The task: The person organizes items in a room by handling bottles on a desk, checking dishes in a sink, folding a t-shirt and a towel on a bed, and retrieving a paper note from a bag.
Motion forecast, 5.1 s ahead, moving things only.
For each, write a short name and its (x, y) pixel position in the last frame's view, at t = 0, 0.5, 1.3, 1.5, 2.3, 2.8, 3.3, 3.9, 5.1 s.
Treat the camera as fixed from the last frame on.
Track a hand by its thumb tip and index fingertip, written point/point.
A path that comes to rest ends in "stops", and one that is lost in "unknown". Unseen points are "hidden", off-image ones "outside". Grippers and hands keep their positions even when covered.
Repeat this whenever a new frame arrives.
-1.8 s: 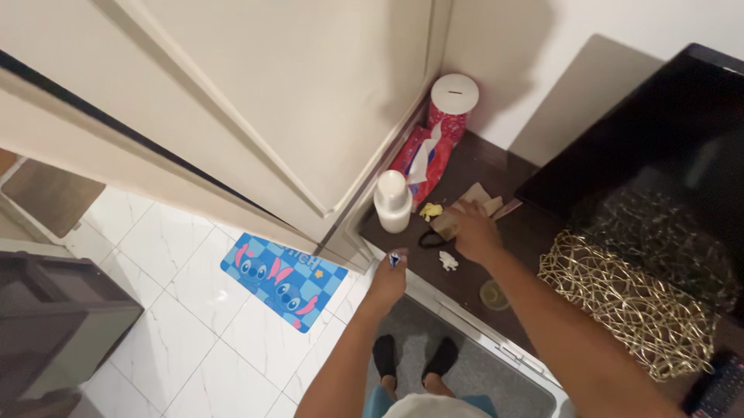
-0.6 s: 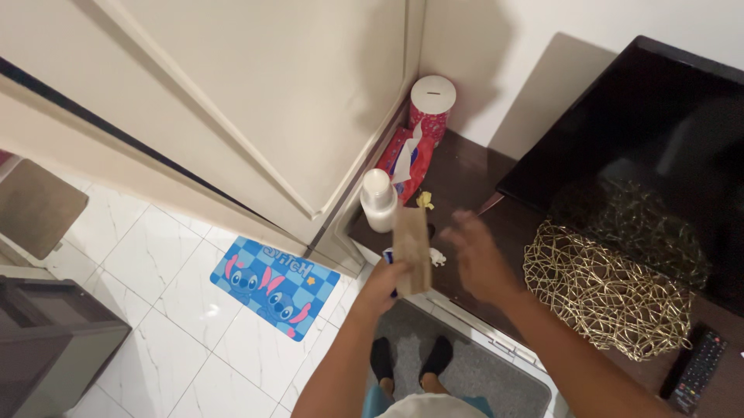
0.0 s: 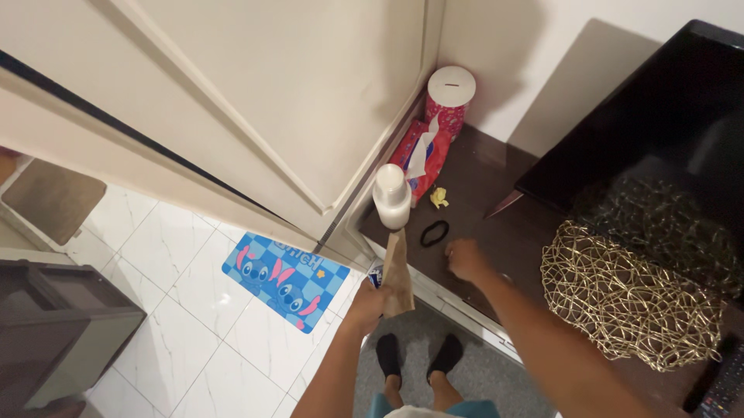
brown paper napkin: (396, 275) (401, 279) (427, 256) (430, 255) (448, 239) (432, 240) (434, 239) (414, 245) hidden
blue snack wrapper: (375, 276) (379, 282) (402, 265) (406, 276) (407, 266) (378, 241) (422, 245) hidden hidden
crumpled yellow scrap: (439, 197) (435, 195) (425, 263) (423, 264) (417, 271) (426, 276) (423, 292) hidden hidden
left hand: (390, 288)/(393, 280) (397, 293)/(399, 279) (422, 279)/(427, 249) (406, 245)/(432, 238) (392, 229)/(431, 234) (379, 230)/(388, 233) (419, 253)/(415, 220) (437, 271)/(431, 236) (390, 238)/(423, 238)
right hand: (454, 252)/(447, 249) (434, 203)/(441, 187) (433, 270)/(424, 254) (436, 275)/(424, 258) (425, 259)/(460, 219) (431, 251)/(437, 247) (429, 258)/(432, 229) (453, 235)/(439, 240) (404, 262)/(397, 236)

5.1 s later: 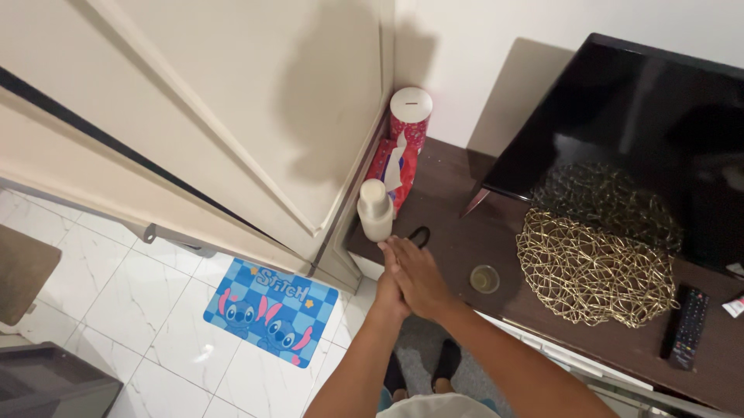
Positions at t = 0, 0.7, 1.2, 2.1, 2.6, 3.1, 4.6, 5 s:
stack of white plastic cups: (374, 210) (373, 204) (403, 190) (367, 190) (368, 216) (426, 189) (448, 114) (448, 114)
black hair tie: (418, 237) (418, 237) (418, 237) (418, 237) (418, 237) (418, 237) hidden (435, 198)
left hand: (379, 248)/(409, 244) (356, 250)/(360, 272) (363, 248)/(371, 261) (384, 233)/(356, 217) (380, 244)/(361, 232) (414, 225)/(399, 204) (427, 217)/(418, 219) (423, 198)/(423, 203)
right hand: (397, 268)/(386, 245) (358, 230)/(381, 187) (392, 217)/(414, 181) (363, 216)/(370, 181) (364, 235)/(370, 196) (414, 220)/(418, 195) (440, 190)/(442, 176) (434, 208)/(431, 194)

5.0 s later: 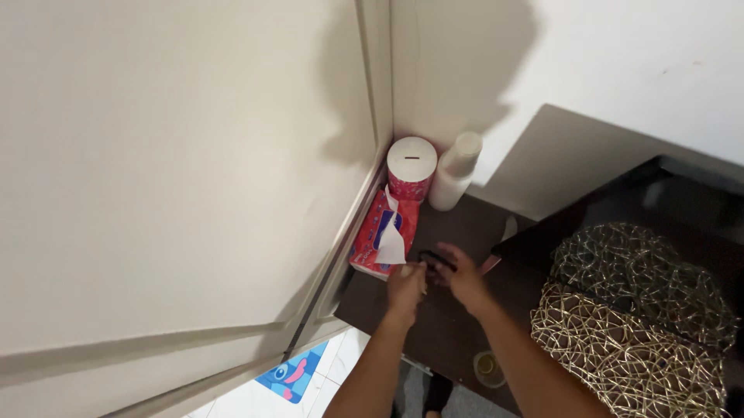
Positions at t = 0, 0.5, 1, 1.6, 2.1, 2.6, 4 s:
brown paper napkin: (408, 271) (392, 288) (394, 291) hidden hidden hidden outside
black hair tie: (437, 260) (434, 219) (436, 215) (436, 215) hidden hidden hidden
left hand: (424, 262)/(423, 266) (411, 283)/(402, 271) (408, 293)/(403, 284) (319, 348)/(340, 346) outside outside outside
right hand: (436, 269)/(434, 251) (450, 227)/(453, 218) (438, 244)/(443, 224) (318, 413)/(301, 387) outside outside outside

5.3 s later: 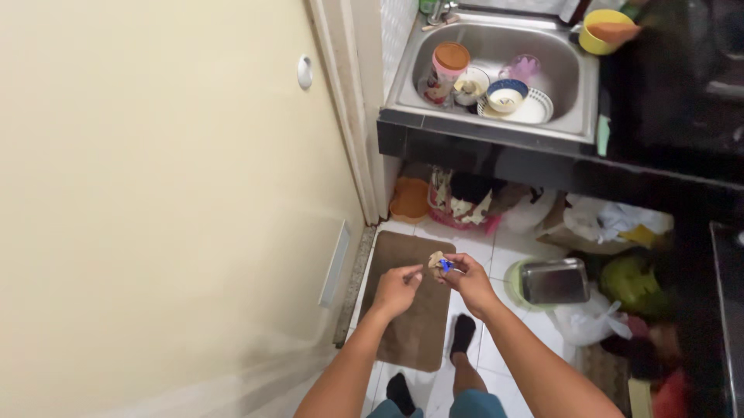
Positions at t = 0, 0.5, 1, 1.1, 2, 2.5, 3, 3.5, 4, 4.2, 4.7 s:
brown paper napkin: (437, 264) (446, 225) (431, 210) hidden hidden hidden hidden hidden hidden hidden hidden
blue snack wrapper: (445, 266) (448, 218) (429, 206) hidden hidden hidden hidden hidden hidden hidden hidden
knife with mint green handle: (603, 132) (603, 132) (603, 132) (603, 132) (603, 132) (605, 128) (607, 145) (708, 271) outside outside outside
left hand: (419, 276)/(420, 266) (417, 226)/(416, 224) (405, 226)/(405, 224) (401, 226)/(401, 224) (523, 148)/(524, 144) (589, 154)/(590, 142) (585, 165)/(589, 152) (627, 249)/(638, 246) outside outside outside
right hand: (446, 273)/(446, 259) (447, 223)/(448, 215) (427, 211)/(428, 206) (420, 203)/(424, 197) (523, 153)/(526, 145) (592, 151)/(604, 138) (625, 174)/(629, 163) (716, 312)/(722, 305) outside outside outside

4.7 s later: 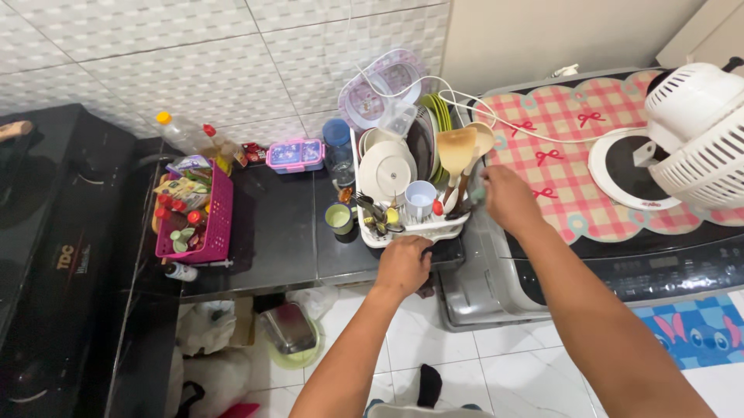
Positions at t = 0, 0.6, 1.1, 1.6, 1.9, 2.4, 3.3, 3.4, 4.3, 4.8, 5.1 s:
left hand: (428, 255)/(430, 244) (426, 262)/(428, 250) (434, 285)/(437, 273) (517, 324)/(529, 314) (652, 383)/(666, 376) outside outside outside outside outside outside
right hand: (488, 181)/(485, 173) (480, 196)/(476, 166) (471, 272)/(473, 251) (570, 344)/(578, 321) (699, 405)/(718, 390) outside outside outside outside outside outside

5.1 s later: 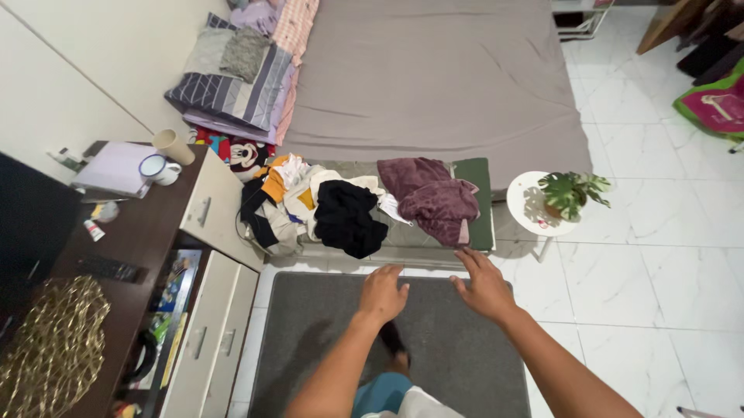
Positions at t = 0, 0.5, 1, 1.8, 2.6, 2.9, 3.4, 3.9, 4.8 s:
white patterned face mask: (392, 209) (392, 209) (390, 207) (396, 207) (385, 164) (356, 184) (323, 286) outside outside
left hand: (407, 285)/(400, 266) (391, 229)/(388, 224) (392, 218)/(391, 213) (373, 204)/(372, 201) (358, 151)/(361, 167) (327, 182)/(332, 196) (296, 317)/(315, 321) outside outside
right hand: (453, 278)/(460, 251) (429, 228)/(432, 220) (412, 247)/(405, 235) (412, 205)/(407, 205) (395, 148)/(394, 154) (367, 157)/(370, 165) (310, 251)/(313, 254) outside outside

